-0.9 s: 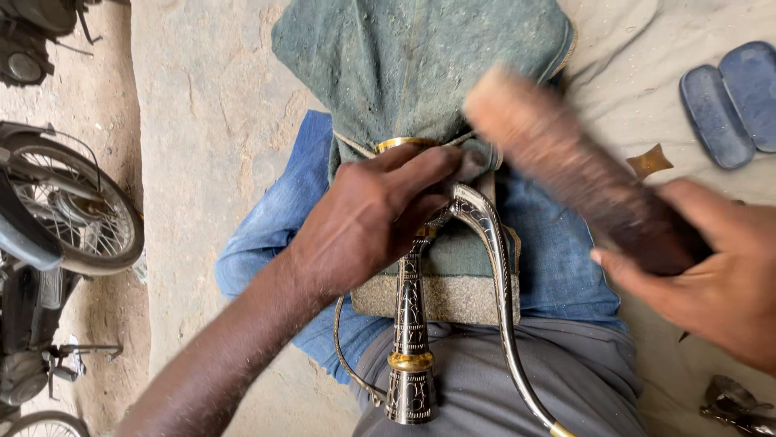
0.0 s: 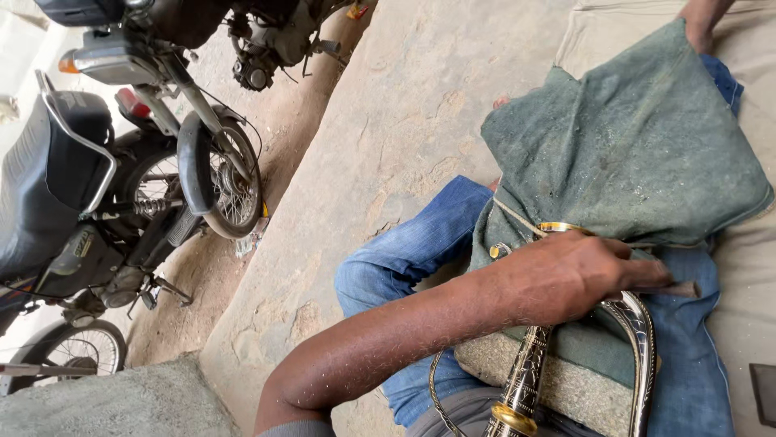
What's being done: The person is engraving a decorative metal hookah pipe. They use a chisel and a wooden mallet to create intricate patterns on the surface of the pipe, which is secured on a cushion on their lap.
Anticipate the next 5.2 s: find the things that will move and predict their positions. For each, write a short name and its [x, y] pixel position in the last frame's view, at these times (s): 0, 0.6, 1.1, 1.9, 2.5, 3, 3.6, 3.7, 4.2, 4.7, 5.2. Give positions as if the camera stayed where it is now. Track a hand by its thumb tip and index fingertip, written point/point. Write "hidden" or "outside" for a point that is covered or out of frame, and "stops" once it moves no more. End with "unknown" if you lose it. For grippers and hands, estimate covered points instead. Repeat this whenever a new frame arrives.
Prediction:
small metal chisel: [664, 289] [631, 268] [621, 272] [666, 330] [668, 347] [689, 339] [689, 326] [691, 330] [679, 344] [670, 310] [625, 282]
left hand: [617, 283]/[667, 272] [608, 297]/[629, 267] [609, 303]/[622, 260] [603, 308]/[658, 304] [650, 332]/[682, 343] [642, 317]/[698, 331] [673, 295]/[701, 317] [670, 296]/[713, 319] [676, 312]/[694, 340] [631, 281]/[689, 286] [592, 306]/[615, 268]

